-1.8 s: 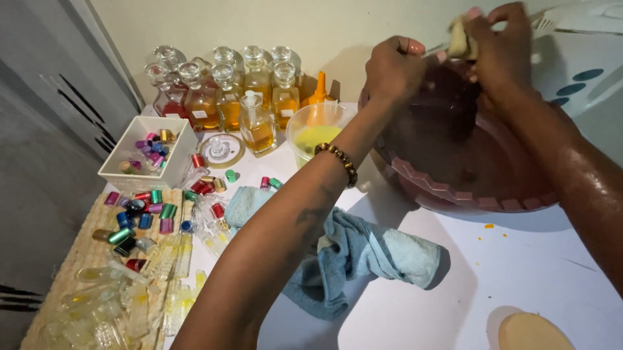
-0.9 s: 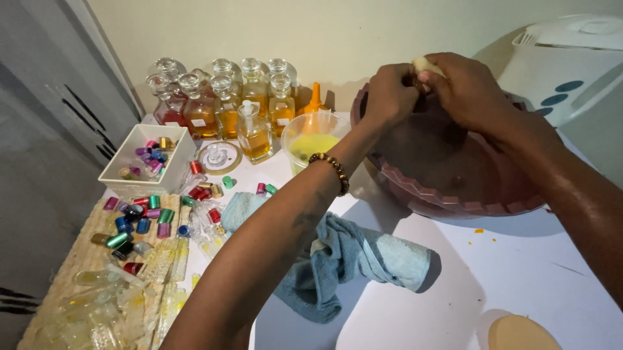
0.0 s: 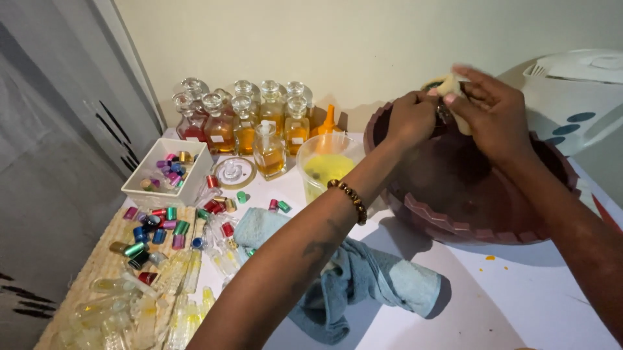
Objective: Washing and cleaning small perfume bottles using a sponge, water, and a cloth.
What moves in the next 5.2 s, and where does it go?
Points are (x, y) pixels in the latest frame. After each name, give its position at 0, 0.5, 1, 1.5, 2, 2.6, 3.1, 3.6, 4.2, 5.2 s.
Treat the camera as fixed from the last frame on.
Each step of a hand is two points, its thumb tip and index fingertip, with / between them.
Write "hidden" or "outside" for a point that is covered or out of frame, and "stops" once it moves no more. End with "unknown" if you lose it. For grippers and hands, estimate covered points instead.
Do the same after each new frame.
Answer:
yellow and green sponge: (451, 92) (476, 82) (447, 116) (442, 106) (459, 117) (464, 113) (451, 190) stops
small clear glass bottle: (443, 110) hidden hidden hidden hidden (437, 98) (446, 103) (509, 83) (485, 140) (389, 244)
light blue cloth: (345, 275) (345, 275) (345, 275) (345, 275) (345, 275) (345, 275) (345, 275) (345, 275) (345, 275) (332, 280)
left hand: (432, 96)/(439, 104) (419, 67)/(425, 114) (432, 56)/(450, 120) (432, 82)/(439, 116) (443, 83)/(448, 118) (422, 74)/(430, 102) (429, 80)/(427, 117) (436, 83)/(430, 78) (329, 97)/(326, 100) (345, 280)/(344, 282)
right hand: (446, 99)/(454, 67) (479, 71)/(506, 61) (450, 95)/(452, 104) (443, 92)/(442, 87) (467, 82)/(450, 102) (463, 79)/(442, 89) (449, 128)/(445, 123) (508, 95)/(510, 75) (480, 147)/(491, 127) (389, 230)/(383, 224)

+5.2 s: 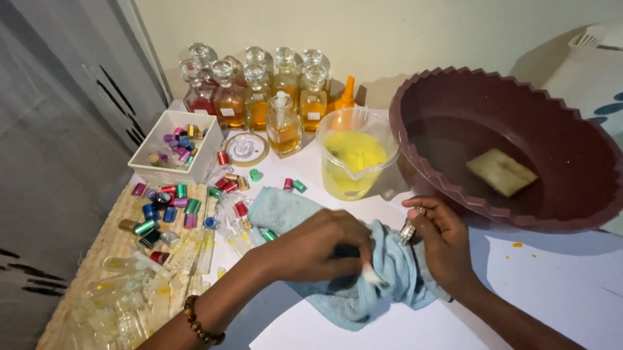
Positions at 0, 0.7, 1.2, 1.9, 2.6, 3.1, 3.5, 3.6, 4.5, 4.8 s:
small clear glass bottle: (411, 227) (382, 193) (359, 203) (335, 212) (355, 208) (350, 206) (342, 212) (341, 212) (355, 201) (360, 199)
left hand: (369, 265)/(368, 267) (353, 258)/(344, 257) (313, 236)/(316, 218) (330, 234)/(322, 216) (336, 232)/(341, 213) (334, 233)/(331, 221) stops
right hand: (412, 213)/(405, 207) (371, 203)/(384, 181) (332, 209)/(337, 204) (338, 217)/(334, 200) (343, 215)/(345, 197) (345, 212)/(349, 188) (343, 221)/(337, 199) (342, 220)/(335, 198) (344, 209)/(351, 188) (354, 205)/(365, 186)

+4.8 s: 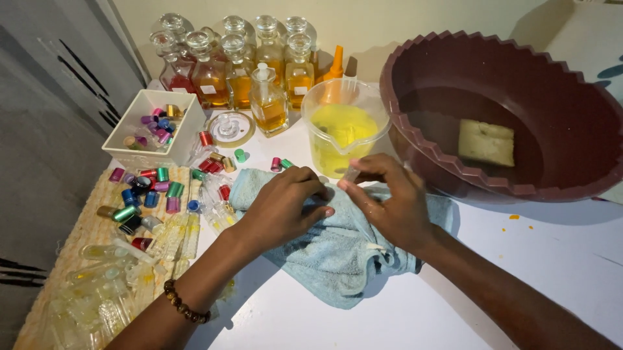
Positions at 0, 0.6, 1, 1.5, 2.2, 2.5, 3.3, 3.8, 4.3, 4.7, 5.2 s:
small clear glass bottle: (350, 175) (357, 172) (341, 189) (339, 183) (331, 194) (335, 193) (349, 178) (334, 197) (338, 190) (327, 195) (335, 197)
left hand: (327, 212)/(325, 200) (324, 216)/(324, 200) (325, 216)/(324, 200) (324, 218)/(324, 200) (325, 214)/(323, 200) (322, 216)/(323, 202) (323, 217)/(324, 199) (323, 219)/(323, 202) (323, 218)/(324, 199) (320, 228)/(323, 198) (325, 227)/(327, 199)
right hand: (345, 182)/(356, 161) (347, 186)/(358, 169) (330, 197)/(337, 185) (333, 189)/(343, 174) (325, 208)/(331, 194) (329, 206)/(334, 190) (349, 185)/(364, 169) (331, 210)/(332, 190) (330, 199)/(337, 188) (327, 203)/(327, 194) (336, 210)/(340, 198)

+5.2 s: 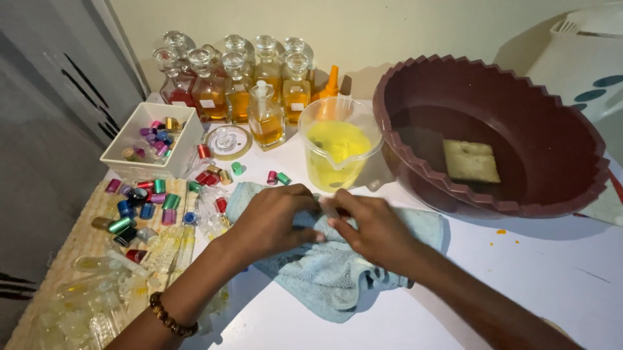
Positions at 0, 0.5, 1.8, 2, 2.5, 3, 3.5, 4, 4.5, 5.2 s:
small clear glass bottle: (328, 209) (337, 197) (302, 206) (302, 200) (304, 192) (302, 201) (311, 185) (296, 207) (303, 204) (301, 204)
left hand: (318, 239)/(319, 212) (333, 247)/(326, 207) (287, 227)/(306, 196) (293, 226)/(307, 194) (289, 223)/(304, 200) (293, 222)/(298, 207) (295, 220)/(298, 208) (294, 222)/(300, 206) (295, 223)/(301, 205) (299, 223)/(300, 206)
right hand: (328, 223)/(332, 211) (331, 206)/(340, 181) (298, 213)/(302, 205) (298, 205)/(305, 199) (298, 198)/(306, 186) (298, 213)/(303, 196) (307, 194)/(308, 172) (297, 213)/(294, 200) (303, 214)/(303, 202) (304, 214)/(300, 201)

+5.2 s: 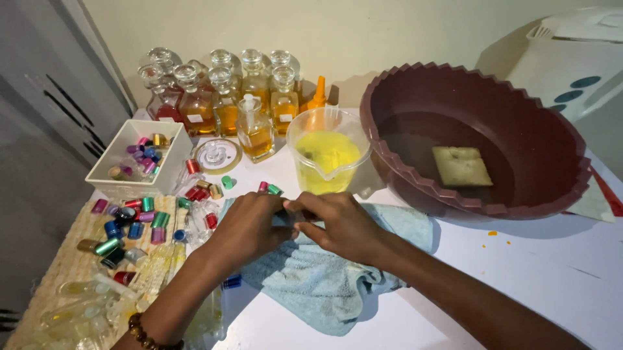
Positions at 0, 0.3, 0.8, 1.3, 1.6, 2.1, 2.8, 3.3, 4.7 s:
small clear glass bottle: (293, 215) (296, 211) (302, 200) (293, 213) (298, 206) (311, 193) (304, 210) (299, 216) (289, 210)
left hand: (292, 234)/(293, 216) (289, 233)/(293, 215) (285, 235)/(291, 215) (292, 234)/(293, 213) (296, 225)/(296, 213) (297, 233)/(297, 217) (297, 240)/(295, 215) (300, 236)/(294, 213) (275, 231)/(286, 211)
right hand: (296, 225)/(292, 212) (299, 223)/(299, 208) (299, 209)/(305, 189) (296, 224)/(296, 211) (298, 213)/(301, 211) (304, 200)/(313, 186) (300, 219)/(308, 205) (304, 224)/(300, 209) (287, 216)/(295, 211)

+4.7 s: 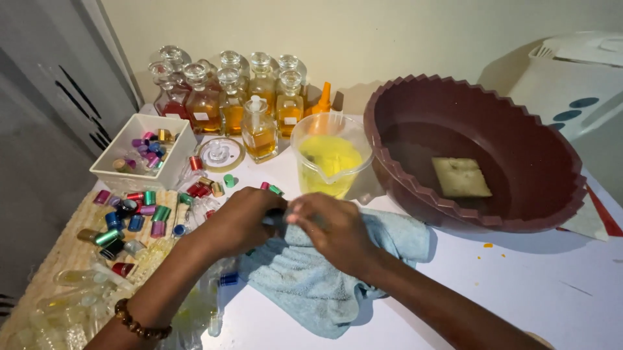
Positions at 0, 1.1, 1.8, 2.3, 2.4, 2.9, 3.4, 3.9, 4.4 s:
small clear glass bottle: (291, 212) (284, 213) (283, 206) (277, 209) (282, 205) (277, 211) (280, 214) (281, 207) (279, 215)
left hand: (275, 233)/(287, 213) (285, 228)/(280, 219) (269, 228)/(283, 217) (266, 230)/(270, 223) (267, 232)/(268, 223) (267, 230)/(272, 220) stops
right hand: (288, 218)/(296, 214) (283, 223)/(281, 203) (281, 213)/(286, 202) (275, 218)/(277, 204) (279, 212)/(281, 199) (279, 221)/(280, 213) (279, 215)/(282, 212) (280, 212)/(281, 207) (283, 217)/(278, 210)

